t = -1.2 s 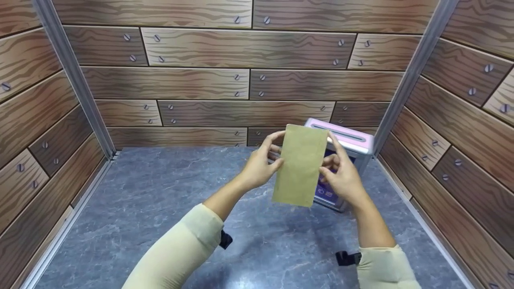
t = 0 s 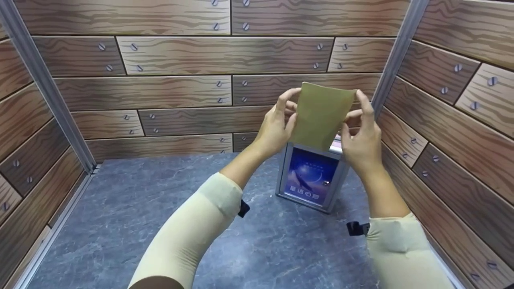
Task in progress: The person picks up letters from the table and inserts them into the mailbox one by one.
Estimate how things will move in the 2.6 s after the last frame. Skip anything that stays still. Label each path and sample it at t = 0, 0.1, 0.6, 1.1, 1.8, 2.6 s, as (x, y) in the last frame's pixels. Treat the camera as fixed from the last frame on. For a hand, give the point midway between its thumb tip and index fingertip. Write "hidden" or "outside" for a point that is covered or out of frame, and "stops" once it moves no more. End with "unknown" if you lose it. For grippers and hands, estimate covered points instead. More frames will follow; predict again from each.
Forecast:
brown paper envelope: (320, 117) (321, 114) (326, 113) (322, 117) (320, 123) (318, 130)
left hand: (304, 108) (305, 106) (309, 105) (307, 108) (308, 116) (306, 127)
right hand: (355, 114) (358, 113) (359, 114) (352, 120) (349, 125) (343, 134)

